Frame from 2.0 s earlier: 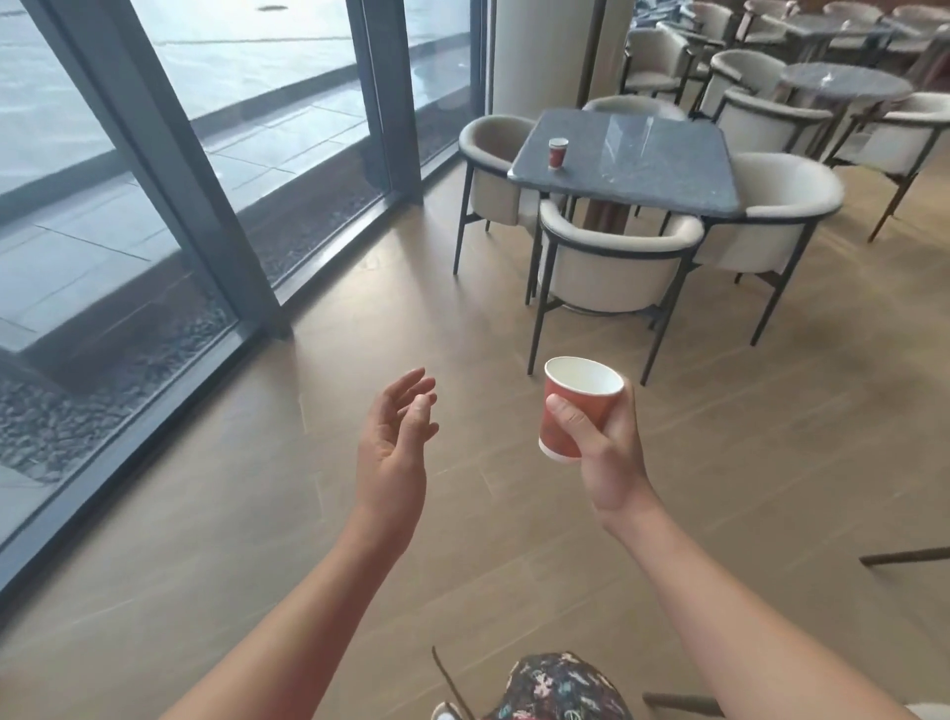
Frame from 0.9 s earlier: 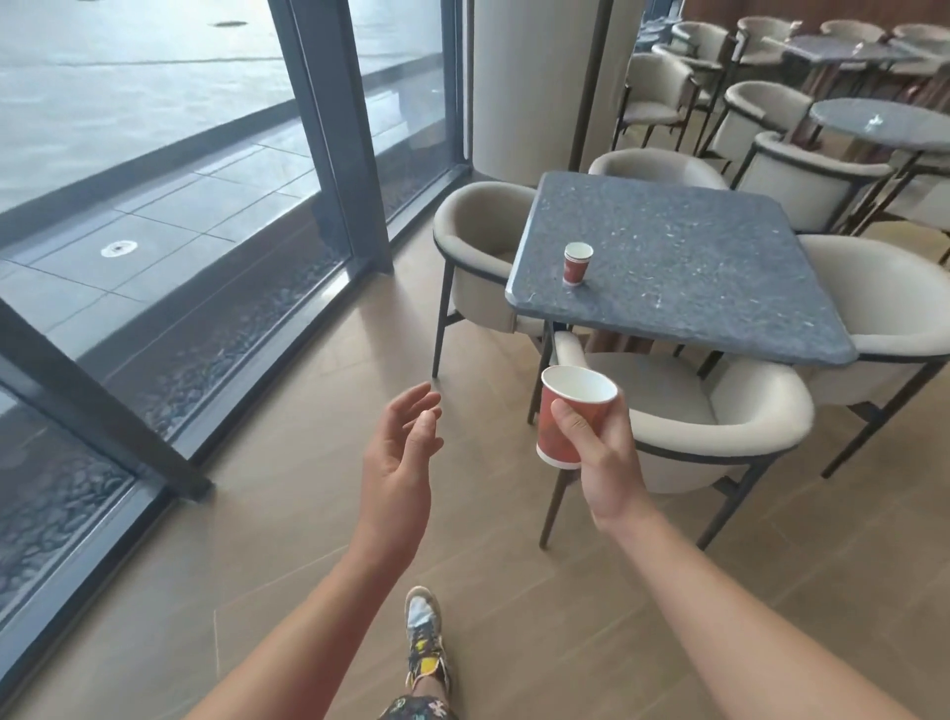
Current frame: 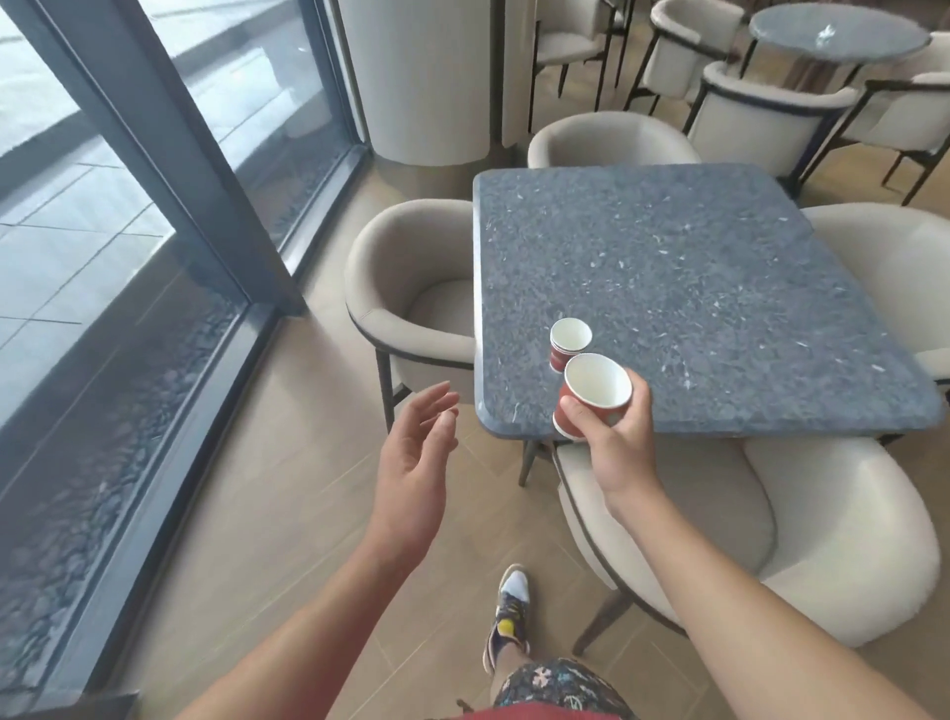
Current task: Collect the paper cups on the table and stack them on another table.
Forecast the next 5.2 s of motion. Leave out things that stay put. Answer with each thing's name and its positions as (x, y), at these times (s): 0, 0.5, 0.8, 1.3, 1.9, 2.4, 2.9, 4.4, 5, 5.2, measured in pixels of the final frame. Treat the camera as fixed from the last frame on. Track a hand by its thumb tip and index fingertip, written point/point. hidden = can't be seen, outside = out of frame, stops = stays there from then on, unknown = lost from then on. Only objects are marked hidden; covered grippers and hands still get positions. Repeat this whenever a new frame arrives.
red paper cup: (592, 395) (588, 301) (572, 319) (566, 327) (592, 345) (643, 377) hidden hidden hidden hidden
left hand: (448, 412)/(451, 385) (487, 314)/(491, 305) (487, 302)/(493, 293) (490, 285)/(496, 282) (611, 268)/(627, 261) outside unknown
right hand: (561, 400)/(606, 370) (566, 320)/(602, 296) (557, 347)/(587, 316) (548, 348)/(589, 320) (750, 326)/(751, 326) outside unknown

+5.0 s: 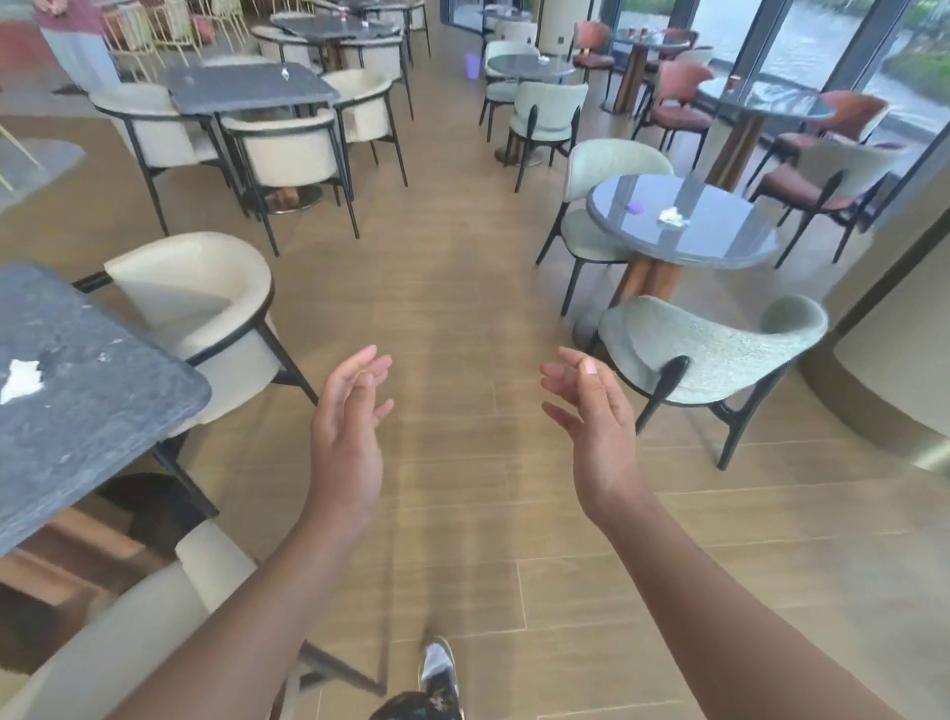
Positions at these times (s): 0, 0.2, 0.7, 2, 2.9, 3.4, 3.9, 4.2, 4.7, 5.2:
left hand: (361, 375)/(379, 350) (382, 265)/(395, 250) (440, 159)/(449, 151) (446, 52)/(451, 48) (438, 17)/(440, 16) (428, 10)/(430, 8) outside outside outside outside
right hand: (583, 361)/(555, 354) (559, 264)/(536, 263) (550, 156)/(534, 160) (499, 48)/(492, 53) (475, 13)/(470, 17) (462, 5)/(457, 8) outside outside outside outside

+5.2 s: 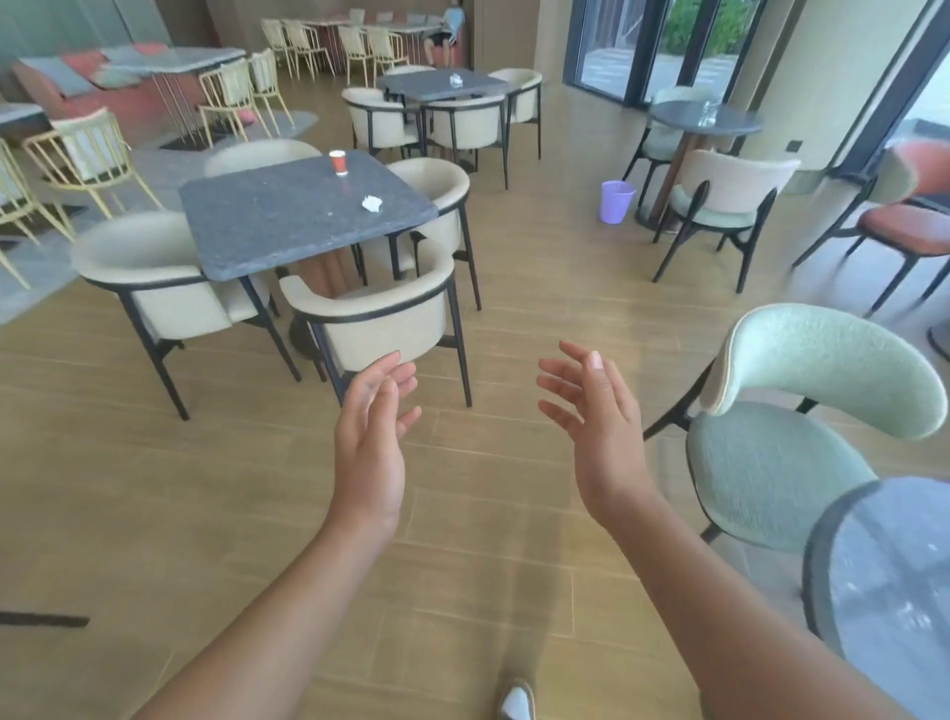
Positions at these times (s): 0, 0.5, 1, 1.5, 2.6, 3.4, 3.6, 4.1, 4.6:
red paper cup: (338, 162) (338, 162) (338, 162) (338, 162) (338, 162) (338, 162) (338, 162) (331, 159) (354, 140)
left hand: (386, 380)/(403, 355) (451, 208)/(458, 200) (478, 137)/(485, 135) (528, 94)/(533, 92) (397, 86)/(394, 85) (345, 128)/(340, 129) (341, 139)/(337, 139) (340, 143)/(334, 144) (378, 141)/(368, 143)
right hand: (590, 354)/(556, 345) (567, 200)/(552, 203) (564, 129)/(554, 134) (604, 84)/(596, 89) (435, 74)/(429, 80) (347, 149)/(346, 143) (340, 168)/(340, 160) (332, 163)/(329, 157) (360, 145)/(348, 140)

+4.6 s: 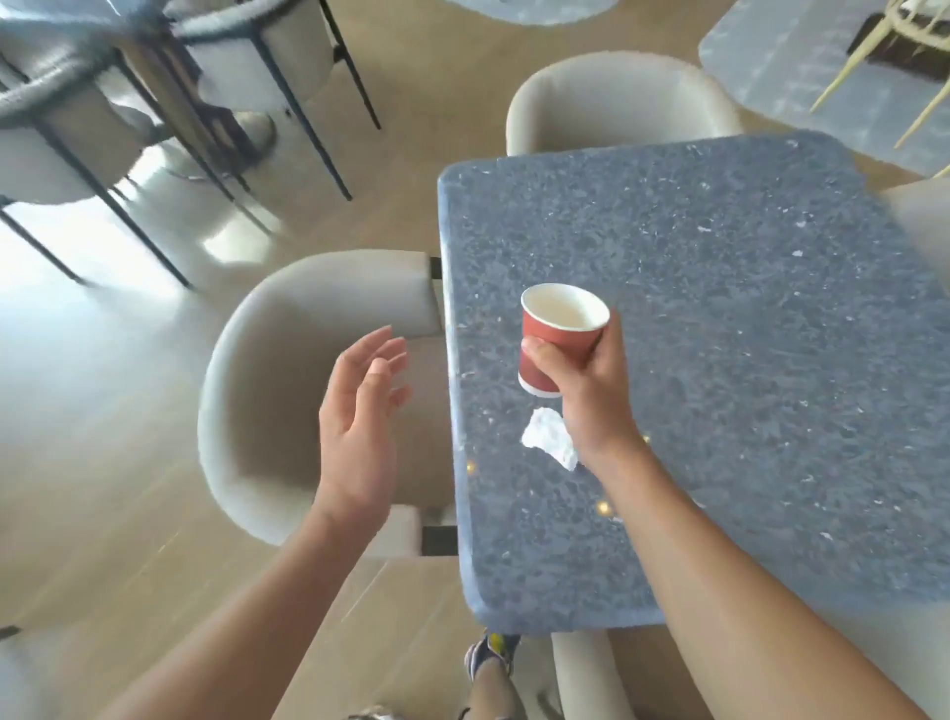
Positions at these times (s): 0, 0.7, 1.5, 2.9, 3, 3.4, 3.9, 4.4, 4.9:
red paper cup: (560, 338) outside hidden outside outside outside outside outside outside
right hand: (519, 350)/(559, 316) outside unknown

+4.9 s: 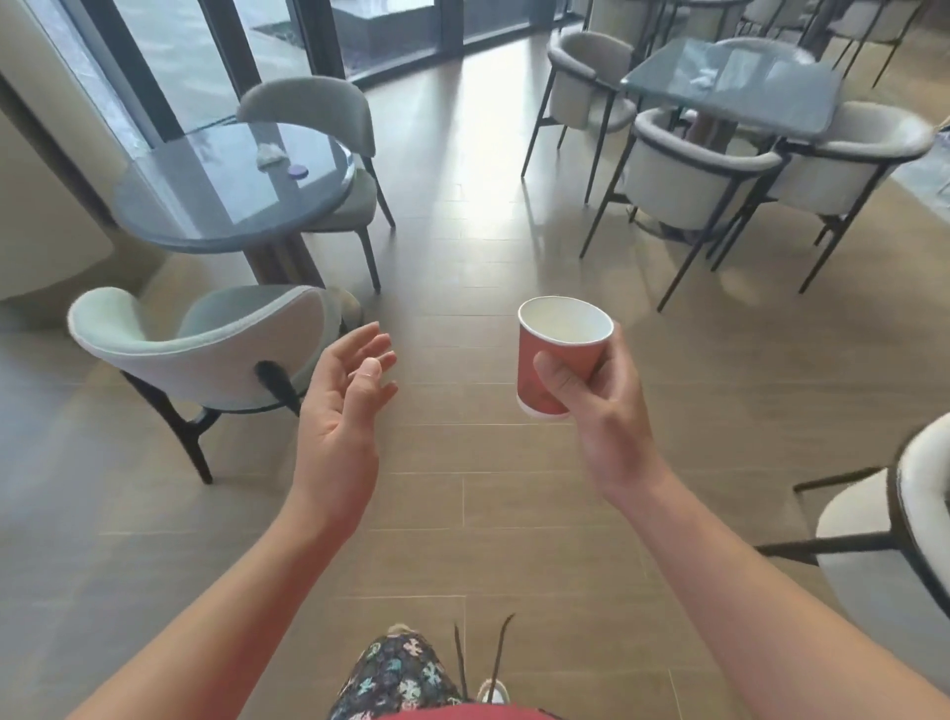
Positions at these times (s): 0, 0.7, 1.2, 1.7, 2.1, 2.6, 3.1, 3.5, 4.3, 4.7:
red paper cup: (560, 355) (498, 106) (527, 35) outside outside outside outside outside outside outside
left hand: (371, 360)/(382, 325) (401, 87)/(409, 82) (461, 26)/(464, 20) outside outside outside outside outside outside outside
right hand: (539, 361)/(558, 323) (485, 100)/(504, 93) (517, 29)/(530, 24) outside outside outside outside outside outside outside

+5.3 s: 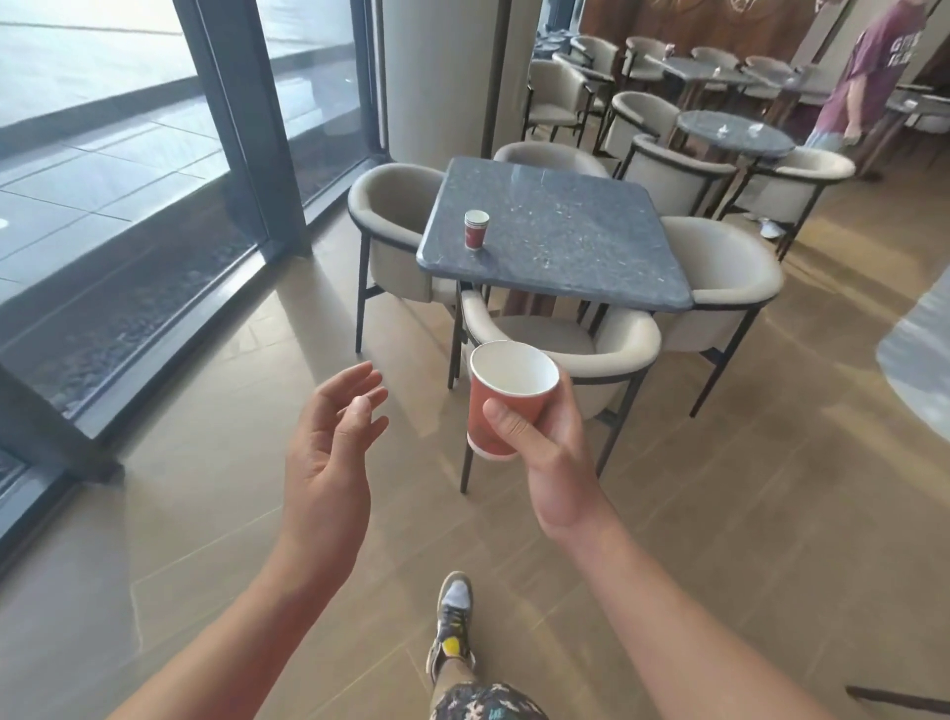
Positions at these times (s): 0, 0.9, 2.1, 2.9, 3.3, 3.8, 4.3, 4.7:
red paper cup: (509, 399) (465, 160) (493, 176) (474, 220) (474, 216) (474, 216) hidden hidden
left hand: (361, 401)/(375, 367) (404, 140)/(411, 143) (453, 145)/(459, 144) (445, 160)/(452, 162) (452, 143)/(459, 143) (497, 142)/(513, 139) (506, 206)/(542, 211) (490, 335)/(529, 341)
right hand: (490, 414)/(508, 367) (454, 163)/(470, 155) (479, 179)/(506, 179) (461, 223)/(492, 219) (484, 176)/(503, 184) (518, 150)/(533, 163) (491, 238)/(516, 257) (383, 399)/(428, 434)

